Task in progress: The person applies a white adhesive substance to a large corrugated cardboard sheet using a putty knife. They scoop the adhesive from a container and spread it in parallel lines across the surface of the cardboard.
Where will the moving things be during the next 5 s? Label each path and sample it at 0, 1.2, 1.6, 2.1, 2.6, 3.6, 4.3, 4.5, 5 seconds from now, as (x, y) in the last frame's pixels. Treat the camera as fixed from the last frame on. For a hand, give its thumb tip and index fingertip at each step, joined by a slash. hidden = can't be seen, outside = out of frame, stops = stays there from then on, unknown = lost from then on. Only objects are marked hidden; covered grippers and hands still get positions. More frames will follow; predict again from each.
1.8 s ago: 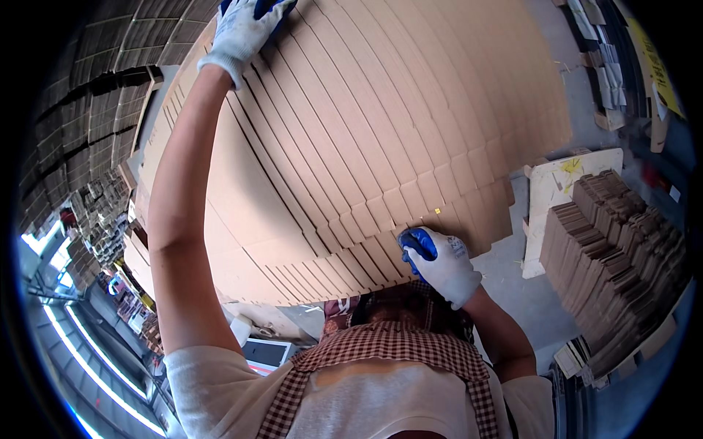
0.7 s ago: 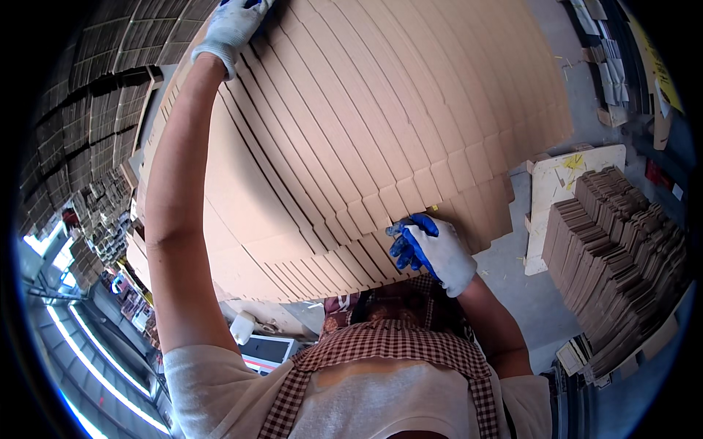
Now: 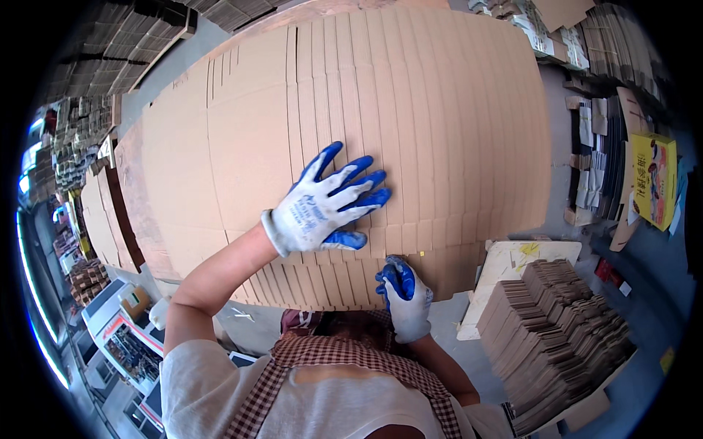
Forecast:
left hand: (366, 248)/(384, 194) (334, 26)/(341, 8) (335, 98)/(351, 58) (341, 228)/(361, 162) (338, 226)/(357, 160) (327, 220)/(346, 155) (314, 219)/(329, 158) (315, 223)/(328, 163) (320, 206)/(332, 156)
right hand: (386, 278)/(391, 261) (351, 283)/(358, 270) (355, 276)/(363, 254) (361, 248)/(359, 215) (360, 246)/(358, 213) (359, 241)/(357, 208) (337, 257)/(341, 219) (332, 254)/(336, 219) (336, 294)/(343, 263)

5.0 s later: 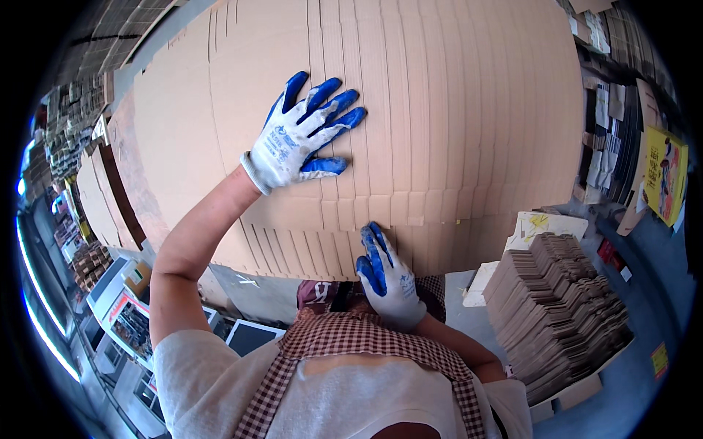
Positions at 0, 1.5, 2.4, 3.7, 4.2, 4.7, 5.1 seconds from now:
right hand: (361, 265)/(369, 231) (365, 233)/(364, 223) (369, 222)/(368, 202) (369, 220)/(370, 202) (343, 210)/(328, 183) (340, 206)/(330, 180) (338, 206)/(328, 180)

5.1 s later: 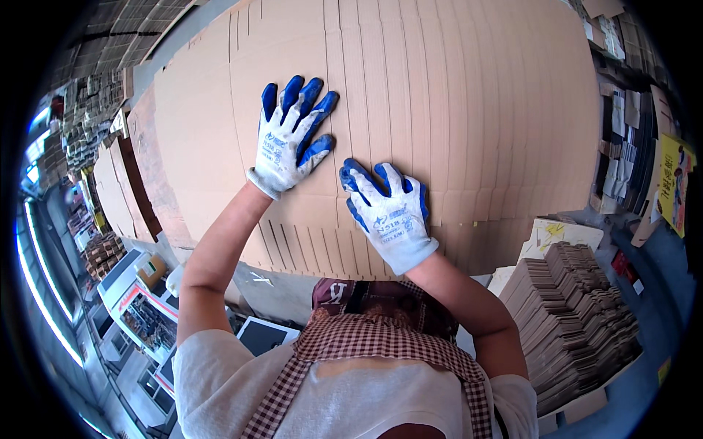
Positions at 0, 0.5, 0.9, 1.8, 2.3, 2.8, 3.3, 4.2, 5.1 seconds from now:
left hand: (331, 137)/(335, 95) (330, 140)/(333, 96) (332, 95)/(340, 47) outside outside outside (373, 47)/(386, 8) (364, 134)/(379, 95) (375, 141)/(382, 95)
right hand: (358, 205)/(349, 179) (359, 205)/(347, 177) (395, 258)/(400, 230) (405, 236)/(390, 231) (404, 233)/(384, 236) (414, 232)/(390, 232) (400, 254)/(389, 248) (378, 250)/(380, 230) (380, 253)/(389, 233)

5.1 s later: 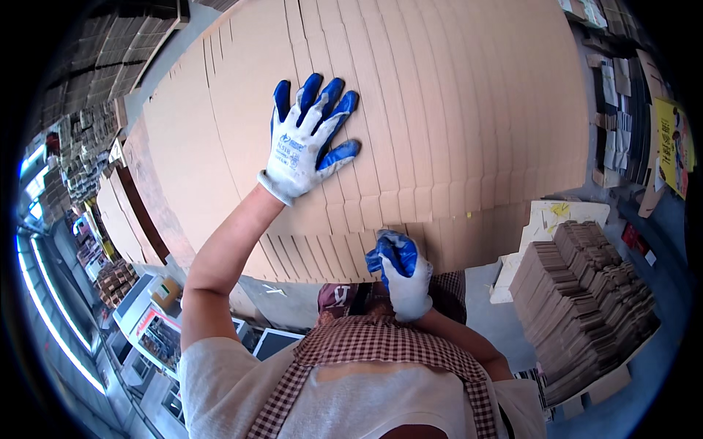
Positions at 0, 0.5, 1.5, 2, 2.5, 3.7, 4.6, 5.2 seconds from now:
left hand: (355, 144)/(355, 97) (349, 139)/(356, 96) (354, 141)/(355, 94) (349, 135)/(351, 84) outside (560, 157)/(576, 124) (452, 305)/(451, 284) (392, 324)/(403, 315)
right hand: (378, 254)/(384, 233) (360, 251)/(360, 236) (361, 248)/(363, 237) (386, 256)/(389, 235) (442, 243)/(443, 223) (565, 138)/(564, 137) (560, 192)/(556, 197) (426, 217)/(431, 215)

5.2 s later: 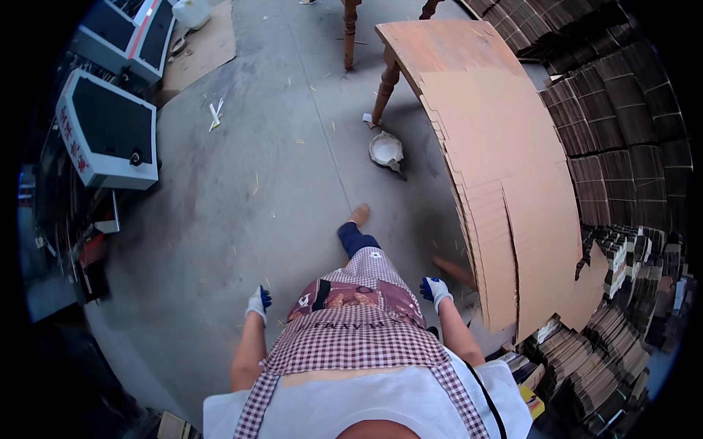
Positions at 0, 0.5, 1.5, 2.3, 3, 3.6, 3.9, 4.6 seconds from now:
plastic-lined bowl of white glue: (386, 150) (386, 150) (375, 148) (333, 135) (523, 292) (555, 250) (562, 227) (540, 150)
glue-covered brush: (397, 169) (397, 169) (386, 169) (458, 206) (548, 323) (557, 275) (569, 263) (571, 294)
left hand: (255, 282)/(267, 289) (301, 212)/(301, 216) (366, 165)/(366, 162) (284, 158)/(290, 153) (477, 285)/(480, 280) (519, 248)/(520, 244) (529, 224)/(529, 220) (518, 151)/(517, 143)
right hand: (420, 276)/(419, 279) (392, 205)/(388, 212) (394, 176)/(391, 175) (449, 227)/(448, 216) (519, 314)/(523, 309) (546, 289)/(541, 285) (553, 274)/(552, 270) (555, 305)/(554, 300)

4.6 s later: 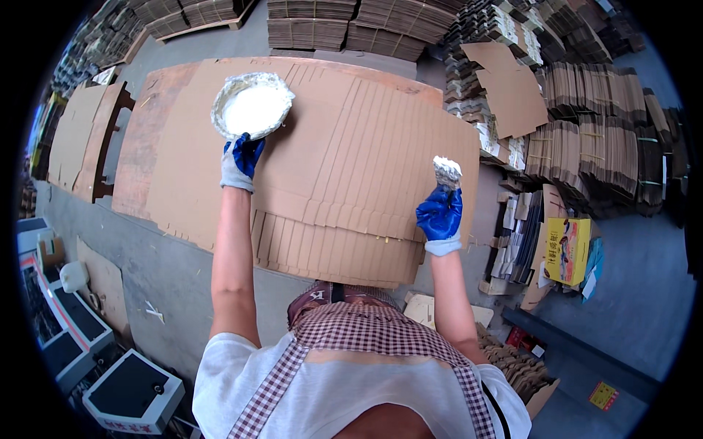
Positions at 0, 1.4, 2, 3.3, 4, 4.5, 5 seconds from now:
glue-covered brush: (447, 176) (398, 176) (366, 177) (423, 156) (485, 212) (401, 201) (386, 202)
left hand: (245, 135)/(244, 124) (298, 188)/(296, 161) (303, 184)/(297, 159) (305, 158)/(306, 137) (301, 158)/(302, 136) (308, 156)/(306, 134) (309, 157)/(309, 134)
right hand: (456, 187)/(447, 187) (415, 185)/(405, 187) (387, 182)/(377, 181) (425, 160)/(435, 157) (486, 211)/(491, 213) (406, 202)/(415, 199) (391, 217)/(390, 208)

